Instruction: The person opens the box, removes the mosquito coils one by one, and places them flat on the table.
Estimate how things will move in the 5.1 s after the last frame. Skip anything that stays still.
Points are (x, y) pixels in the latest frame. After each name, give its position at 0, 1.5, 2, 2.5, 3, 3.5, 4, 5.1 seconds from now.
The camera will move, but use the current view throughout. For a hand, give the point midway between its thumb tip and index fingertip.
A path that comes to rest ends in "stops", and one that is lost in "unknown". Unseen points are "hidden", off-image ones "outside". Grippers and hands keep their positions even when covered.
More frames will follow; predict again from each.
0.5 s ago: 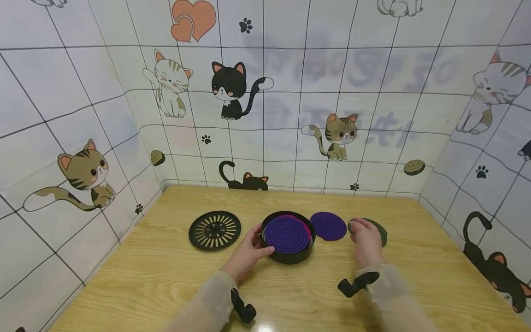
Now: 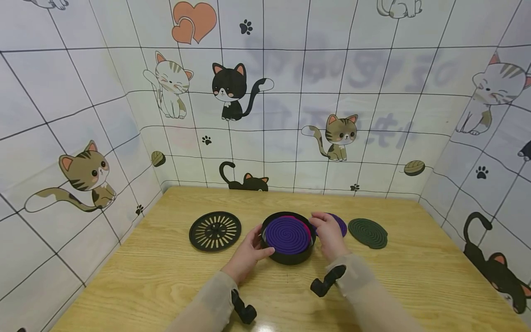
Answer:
right hand: (315, 217) (300, 217) (301, 214) (300, 216) (301, 218) (301, 219) (303, 218) (310, 217)

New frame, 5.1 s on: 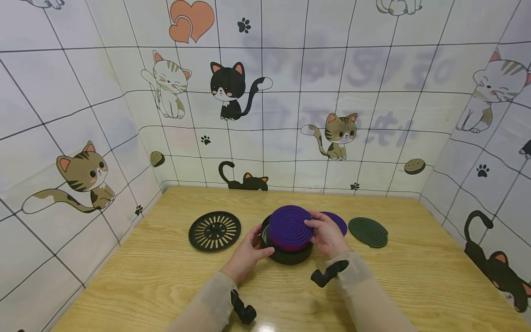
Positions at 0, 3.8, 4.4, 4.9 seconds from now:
purple mosquito coil: (291, 226) hidden hidden (412, 237)

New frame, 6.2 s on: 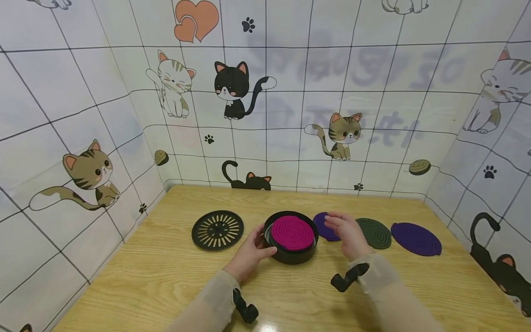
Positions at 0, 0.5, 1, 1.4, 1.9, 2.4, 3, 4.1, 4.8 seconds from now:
right hand: (331, 215) (310, 214) (304, 214) (301, 213) (297, 214) (299, 217) (303, 216) stops

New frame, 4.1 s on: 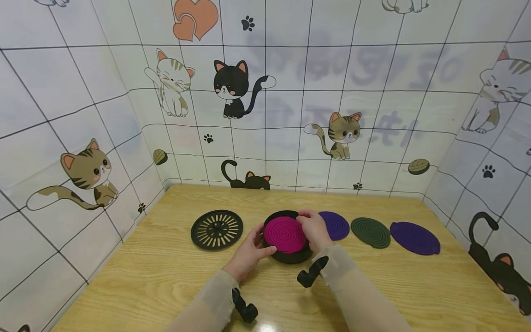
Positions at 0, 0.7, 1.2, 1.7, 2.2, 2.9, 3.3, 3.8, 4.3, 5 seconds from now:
pink mosquito coil: (285, 234) (286, 234) (287, 232) (287, 232) (287, 232) (286, 232) (286, 231) (289, 228) (296, 226) (328, 229)
right hand: (301, 215) (303, 212) (301, 214) (303, 216) (301, 218) (298, 220) (298, 221) (302, 218) (311, 217) (341, 223)

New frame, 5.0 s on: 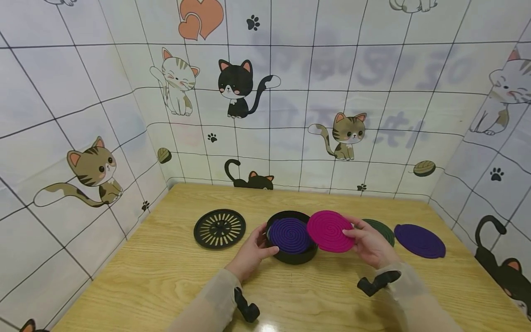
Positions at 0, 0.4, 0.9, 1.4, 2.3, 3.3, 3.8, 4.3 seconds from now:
pink mosquito coil: (331, 231) (346, 240) (354, 252) (349, 260) (347, 265) (344, 267) (339, 267) (339, 267)
right hand: (345, 224) (359, 232) (366, 243) (358, 249) (359, 253) (359, 250) (361, 249) (351, 231)

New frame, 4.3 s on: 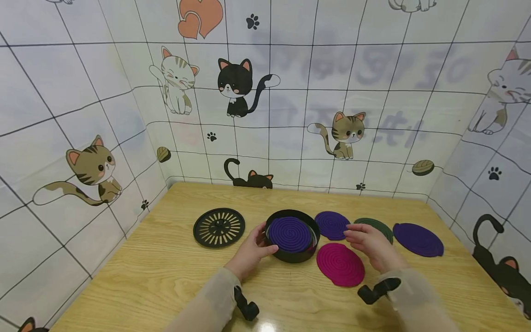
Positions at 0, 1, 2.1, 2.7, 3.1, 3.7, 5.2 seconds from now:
right hand: (350, 230) (306, 216) stops

